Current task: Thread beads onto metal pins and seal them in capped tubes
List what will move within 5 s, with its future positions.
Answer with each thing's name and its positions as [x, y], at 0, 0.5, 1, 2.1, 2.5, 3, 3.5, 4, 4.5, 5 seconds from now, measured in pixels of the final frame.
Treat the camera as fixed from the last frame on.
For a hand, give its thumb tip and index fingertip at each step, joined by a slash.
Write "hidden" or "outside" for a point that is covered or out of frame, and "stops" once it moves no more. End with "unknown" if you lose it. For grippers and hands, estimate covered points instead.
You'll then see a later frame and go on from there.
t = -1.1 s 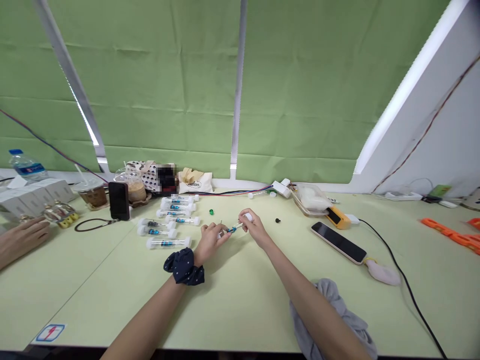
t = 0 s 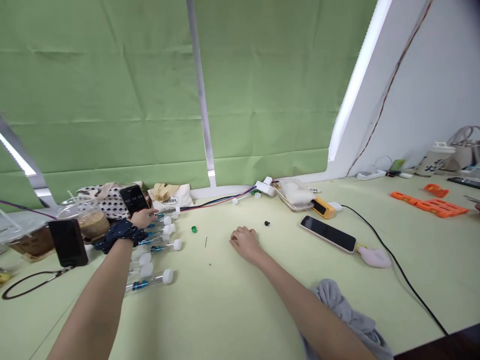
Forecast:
empty clear tube with white cap: [242, 199] [242, 199] hidden hidden [231, 235] [231, 235] [231, 235] [231, 235] [231, 235] hidden
green bead: [194, 229] [194, 229] [194, 229] hidden hidden hidden [220, 256] [224, 263] [223, 262] [219, 258]
thin metal pin: hidden hidden hidden [251, 246] [252, 251] [251, 253] [253, 253] [225, 253] [227, 253] [218, 251]
left hand: [157, 216]/[158, 212] [179, 206]/[180, 201] [244, 205]/[249, 200] unknown
right hand: [232, 240]/[232, 242] [231, 241]/[230, 240] [237, 234]/[236, 235] [255, 223]/[256, 222] [250, 249]/[250, 239] [250, 251]/[245, 241] [245, 246]/[244, 245] [226, 237]/[226, 240] [226, 237]/[227, 240] [220, 242]/[218, 242]

